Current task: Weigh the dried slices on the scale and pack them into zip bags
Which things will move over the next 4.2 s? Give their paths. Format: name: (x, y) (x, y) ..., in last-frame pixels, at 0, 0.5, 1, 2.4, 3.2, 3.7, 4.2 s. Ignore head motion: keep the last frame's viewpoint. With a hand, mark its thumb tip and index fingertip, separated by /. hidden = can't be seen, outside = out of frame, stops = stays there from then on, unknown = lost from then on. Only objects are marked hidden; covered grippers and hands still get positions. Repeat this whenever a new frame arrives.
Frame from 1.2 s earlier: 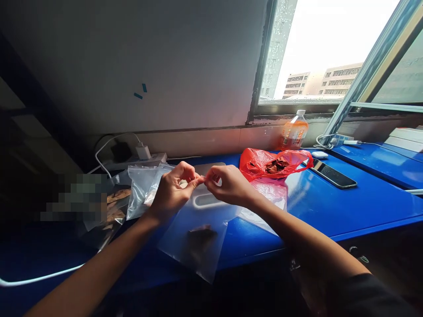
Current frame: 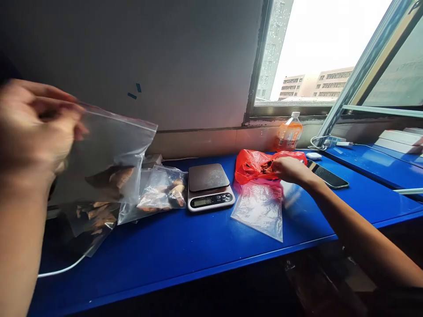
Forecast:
clear zip bag with dried slices: (145, 183) (120, 185) (119, 191) stops
pale curled dried slice: hidden hidden hidden (268, 156) (205, 176) stops
right hand: (273, 170)/(273, 172) (267, 162)/(265, 163) unknown

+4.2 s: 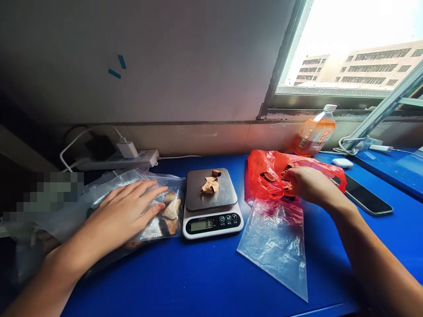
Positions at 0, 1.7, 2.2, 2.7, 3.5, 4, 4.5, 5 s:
clear zip bag with red seal: (276, 244) (276, 244) (276, 244) (276, 244) (275, 228) (242, 278) (194, 255) (175, 247)
dark round dried slice: hidden (226, 179) (226, 191) stops
left hand: (161, 202)/(164, 188) (159, 232)/(170, 209) unknown
right hand: (292, 181)/(288, 185) (234, 188)/(226, 192) (261, 176)/(256, 175) (272, 204)/(271, 202) (274, 193)/(277, 195) (258, 213)/(262, 212) (226, 231)/(228, 220) (214, 265)/(214, 253)

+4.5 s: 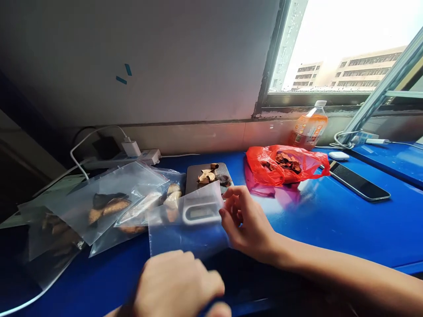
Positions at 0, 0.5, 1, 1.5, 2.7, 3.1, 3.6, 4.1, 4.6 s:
clear zip bag with red seal: (188, 225) (173, 223) (177, 223) (177, 225) (172, 237) (164, 234) (145, 247) (158, 234) (164, 239)
left hand: (211, 285)/(205, 286) (210, 226)/(201, 247) (210, 223)/(204, 244) (210, 228)/(206, 244) (204, 272)/(221, 222) (201, 258)/(183, 192) (200, 268)/(229, 253) (187, 243)/(197, 191) (188, 249)/(204, 203)
right hand: (221, 214)/(222, 201) (209, 242)/(209, 230) (210, 237)/(208, 226) (212, 241)/(212, 230) (206, 263)/(203, 218) (224, 187)/(222, 180) unknown

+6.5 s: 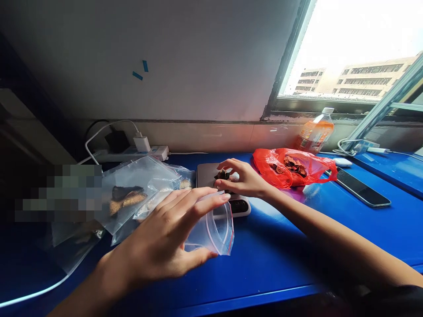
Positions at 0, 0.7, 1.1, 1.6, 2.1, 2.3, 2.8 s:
clear zip bag with red seal: (195, 229) (191, 212) (185, 210) (170, 214) (208, 204) (212, 203) (212, 229)
pale curled dried slice: (221, 180) (224, 176) (215, 208) (164, 245) (212, 228) (215, 225) (212, 255)
dark round dried slice: (223, 176) (228, 169) (221, 209) (228, 224) (234, 235) (238, 232) (234, 274)
left hand: (205, 241)/(225, 199) (207, 228)/(212, 179) (209, 236)/(194, 171) (165, 171)/(199, 142) (188, 164)/(185, 168) (191, 167)/(187, 172) (195, 182)/(193, 185)
right hand: (216, 183)/(218, 173) (224, 180)/(222, 165) (216, 220)/(197, 203) (216, 178)/(210, 178) (231, 169)/(229, 160) (235, 167)/(232, 158) (204, 180)/(184, 166)

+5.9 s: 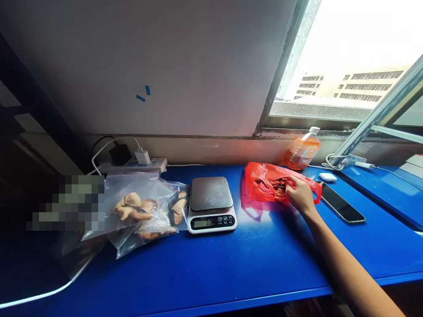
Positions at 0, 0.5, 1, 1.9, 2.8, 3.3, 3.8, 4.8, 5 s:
clear zip bag with red seal: (127, 204) (127, 204) (127, 204) (127, 204) (127, 204) (127, 204) (147, 223) (202, 276) (208, 252)
red plastic bag of dried slices: (276, 184) (277, 184) (286, 191) (294, 186) (285, 187) stops
pale curled dried slice: (128, 206) (128, 206) (128, 206) (128, 206) (128, 206) hidden hidden (201, 288) (198, 267)
right hand: (287, 184)/(280, 181) (272, 170)/(272, 156) (282, 181)/(285, 173) (261, 177)/(261, 175) (281, 178)/(280, 171) (288, 171)/(283, 168) (293, 167)/(293, 161) (226, 238)/(232, 230) (227, 228)/(230, 228)

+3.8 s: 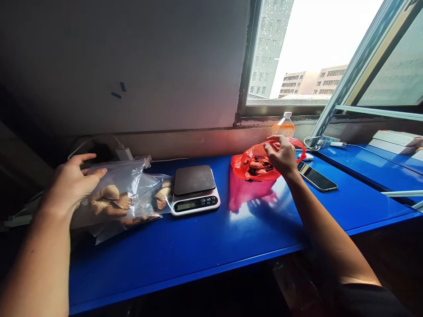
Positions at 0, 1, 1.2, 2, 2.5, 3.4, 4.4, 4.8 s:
clear zip bag with red seal: (131, 209) (180, 246) (185, 224) (197, 227) (196, 233) (196, 226) (237, 155) (332, 162)
pale curled dried slice: hidden (176, 254) (174, 236) (178, 243) (176, 248) (198, 239) hidden hidden
right hand: (266, 146)/(267, 140) (201, 209)/(209, 204) (201, 200)/(207, 202) (207, 213)/(205, 199) (202, 211)/(205, 198) (213, 179)/(207, 184) (262, 190)/(248, 184) (331, 174)/(333, 169)

